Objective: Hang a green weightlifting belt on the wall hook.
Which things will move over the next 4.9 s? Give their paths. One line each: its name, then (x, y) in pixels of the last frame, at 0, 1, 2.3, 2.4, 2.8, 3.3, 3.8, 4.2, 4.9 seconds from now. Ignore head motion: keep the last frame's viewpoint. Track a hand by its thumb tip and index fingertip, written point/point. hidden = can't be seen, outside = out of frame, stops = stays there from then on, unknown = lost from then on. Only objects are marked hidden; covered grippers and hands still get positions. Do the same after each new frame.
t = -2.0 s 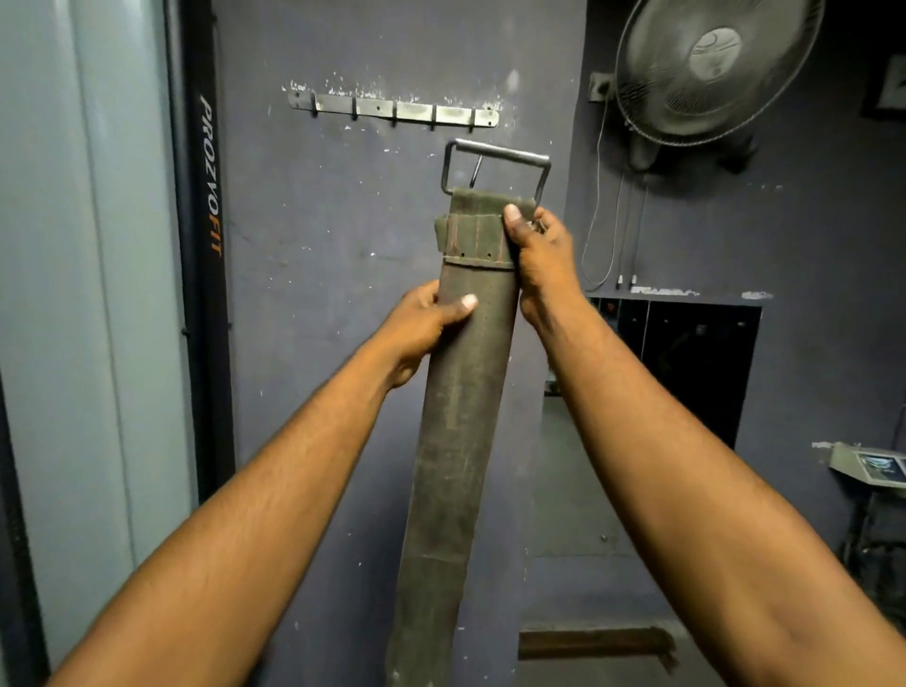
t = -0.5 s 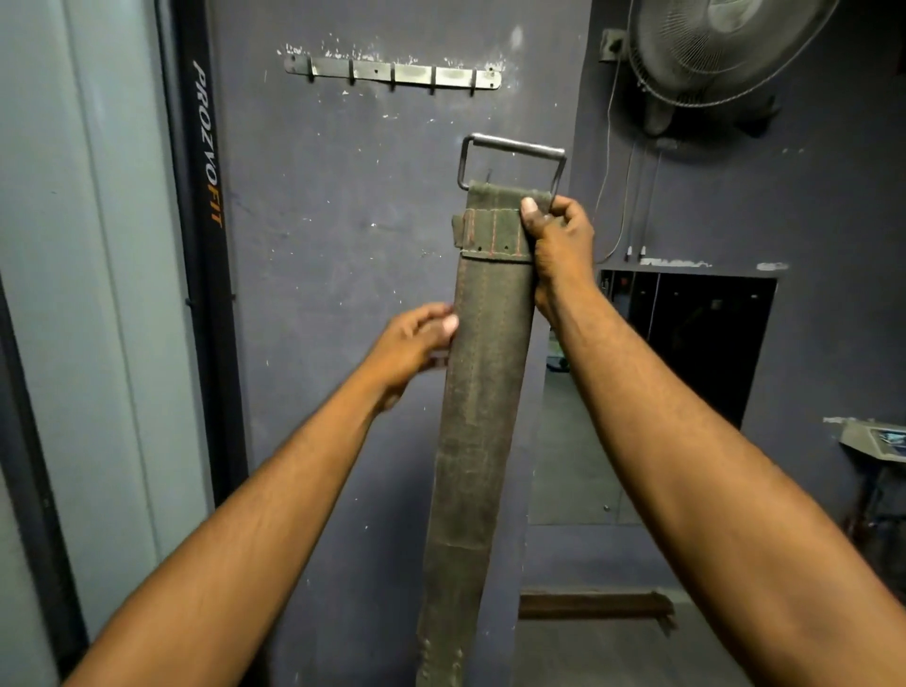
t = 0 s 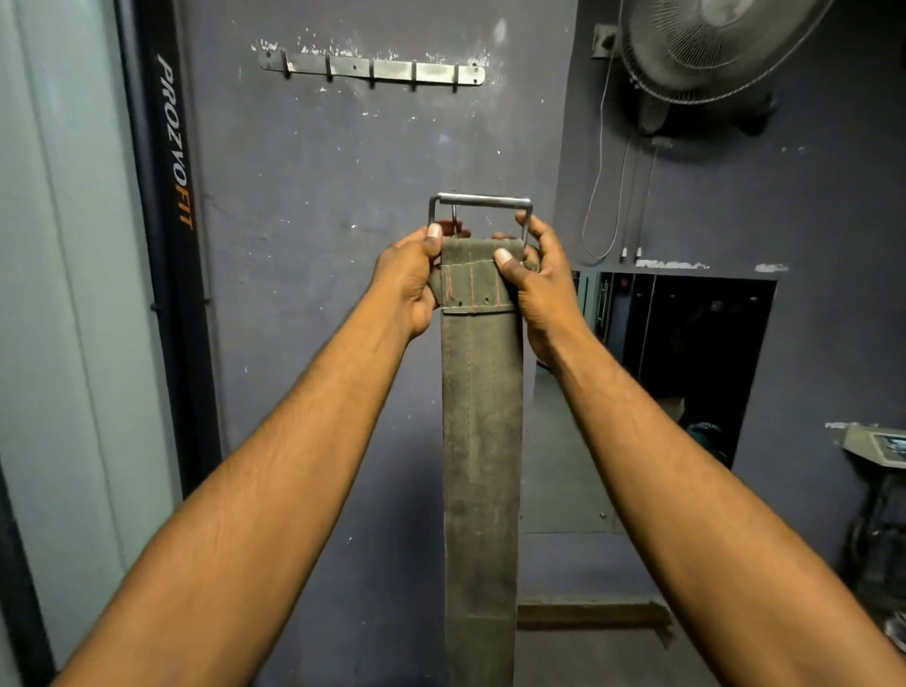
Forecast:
green weightlifting belt: (481, 489) (412, 313) (449, 238) (444, 244) (444, 259) (452, 272) (459, 276) (412, 560) (412, 560)
left hand: (442, 237)/(462, 233) (425, 193)/(428, 177) (452, 114)/(445, 94) (451, 135)/(449, 119) (443, 214)/(439, 215) (441, 292)/(436, 296) (438, 362)/(441, 362) (435, 453)/(433, 450) outside
right hand: (499, 258)/(516, 221) (458, 206)/(478, 173) (474, 116)/(496, 91) (472, 133)/(502, 112) (455, 203)/(461, 206) (451, 284)/(462, 291) (466, 354)/(480, 356) (469, 439)/(479, 442) outside

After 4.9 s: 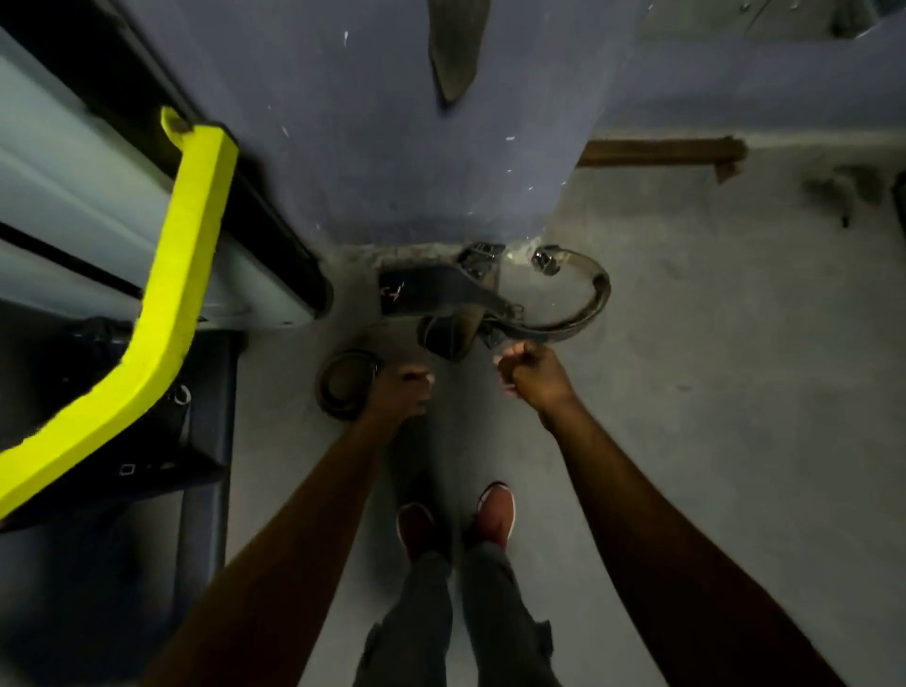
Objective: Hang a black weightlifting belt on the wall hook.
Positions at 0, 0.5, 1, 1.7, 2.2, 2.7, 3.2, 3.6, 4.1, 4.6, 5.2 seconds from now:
wide black weightlifting belt with red logo: (436, 292) (436, 292) (433, 294) (438, 318) (469, 327) (508, 308) (508, 315) (477, 372) (532, 326) (700, 58) outside
left hand: (426, 387)/(432, 377) (405, 404)/(397, 398) (421, 379)/(408, 372) (436, 365)/(439, 356) (471, 307)/(458, 284) (507, 192)/(512, 227) (643, 127)/(636, 84) unknown
right hand: (495, 364)/(502, 363) (453, 392)/(458, 396) (443, 340)/(453, 333) (474, 330)/(477, 332) (491, 324)/(499, 309) (539, 242)/(533, 207) outside unknown

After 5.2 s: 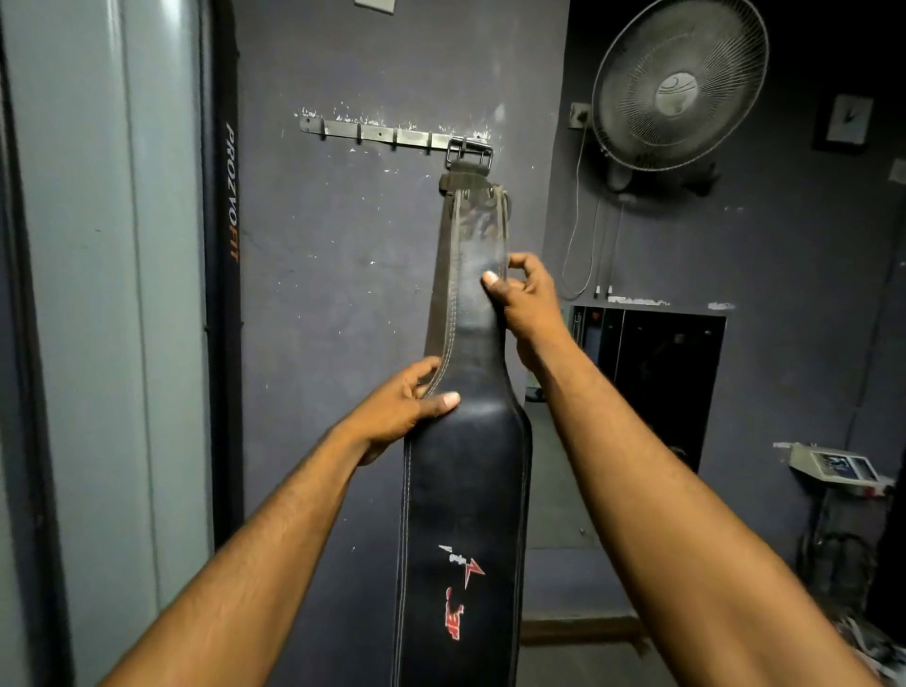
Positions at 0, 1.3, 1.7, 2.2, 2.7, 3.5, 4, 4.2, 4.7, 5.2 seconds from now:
wide black weightlifting belt with red logo: (464, 531) (492, 476) (500, 455) (490, 445) (448, 507) (453, 516) (468, 526) (472, 513) (477, 544) (511, 587)
left hand: (457, 398)/(458, 364) (454, 482)/(464, 442) (456, 471)/(461, 437) (440, 508)/(448, 465) (454, 212)/(455, 203) (445, 233)/(444, 227) (470, 239)/(471, 231) (475, 242)/(473, 233) (488, 288)/(488, 278) (491, 259)/(496, 281)
right hand: (485, 280)/(494, 269) (529, 223)/(544, 205) (526, 191)/(540, 171) (530, 193)/(543, 175) (465, 237)/(475, 219) (461, 423)/(469, 393) (479, 522)/(474, 488) (480, 530)/(480, 497) (518, 385)/(508, 391) (525, 306)/(524, 306)

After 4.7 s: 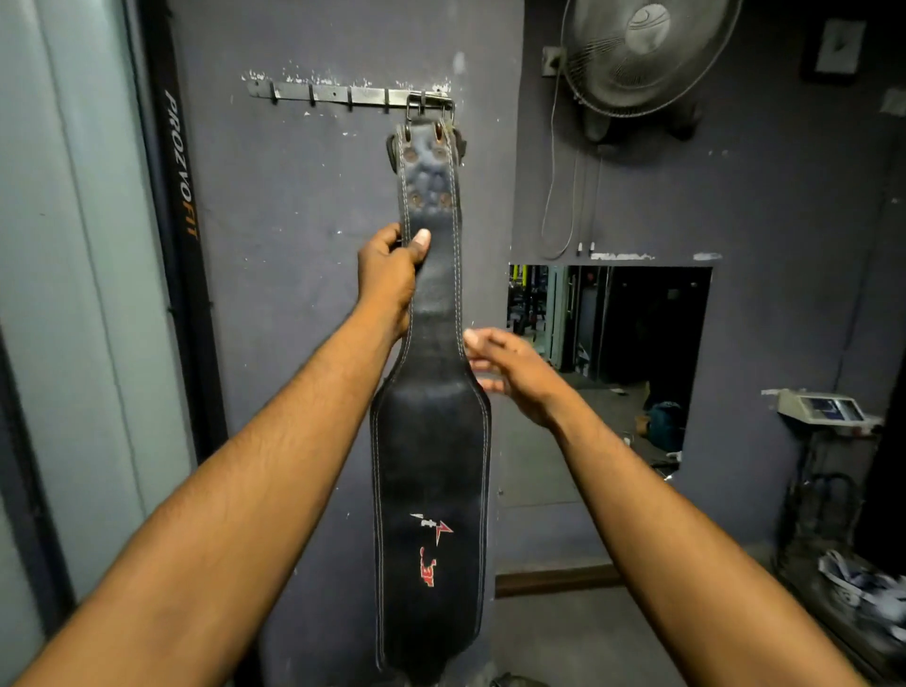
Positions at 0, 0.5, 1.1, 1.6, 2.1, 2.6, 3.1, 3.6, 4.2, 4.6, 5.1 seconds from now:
wide black weightlifting belt with red logo: (430, 496) (455, 538) (481, 530) (427, 453) (388, 359) (396, 300) (389, 302) (391, 318) (399, 316) (399, 318) (395, 324)
left hand: (429, 244)/(430, 234) (428, 212)/(439, 236) (416, 267)/(431, 263) (391, 217)/(386, 208) (383, 180)/(366, 147) (379, 123)/(368, 92) (382, 134)/(373, 104) (382, 240)/(385, 232) (383, 300)/(379, 292) (384, 348)/(378, 342) (381, 393)/(378, 395)
right hand: (464, 341)/(456, 348) (468, 261)/(468, 261) (456, 302)/(462, 260) (421, 256)/(440, 209) (393, 192)/(414, 155) (391, 132)/(406, 97) (390, 139)/(403, 111) (389, 231)/(390, 231) (398, 302)/(405, 298) (400, 345)/(412, 347) (397, 389)/(410, 397)

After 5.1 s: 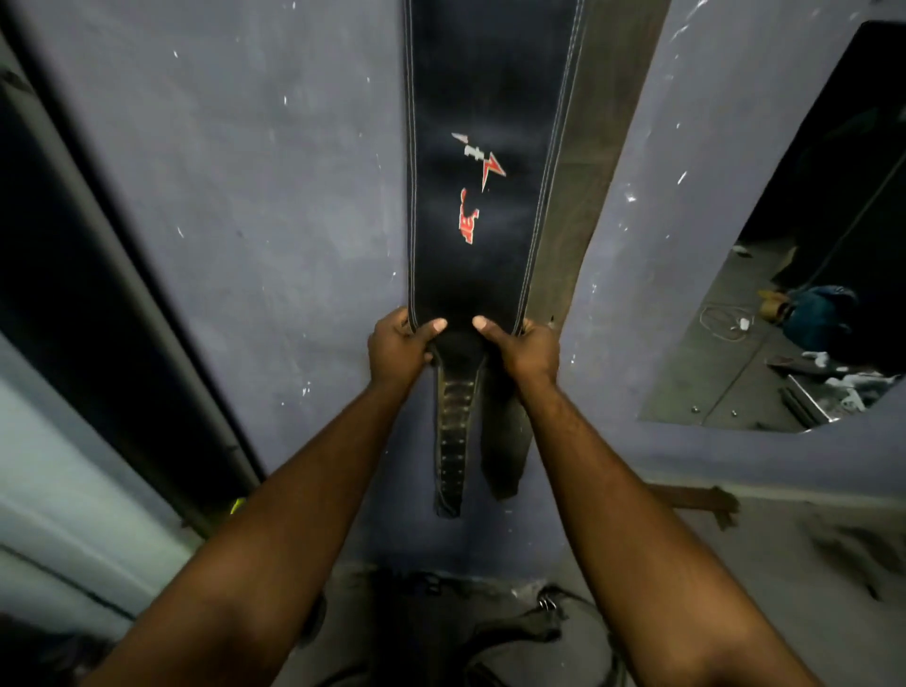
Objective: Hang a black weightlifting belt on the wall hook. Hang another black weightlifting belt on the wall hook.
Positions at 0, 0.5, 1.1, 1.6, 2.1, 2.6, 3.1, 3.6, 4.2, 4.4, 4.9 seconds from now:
left hand: (442, 320)/(436, 319) (419, 398)/(423, 411) outside outside outside outside outside outside outside/(719, 605) unknown
right hand: (474, 316)/(497, 323) (470, 368)/(491, 390) outside outside outside outside outside outside outside/(707, 656) unknown

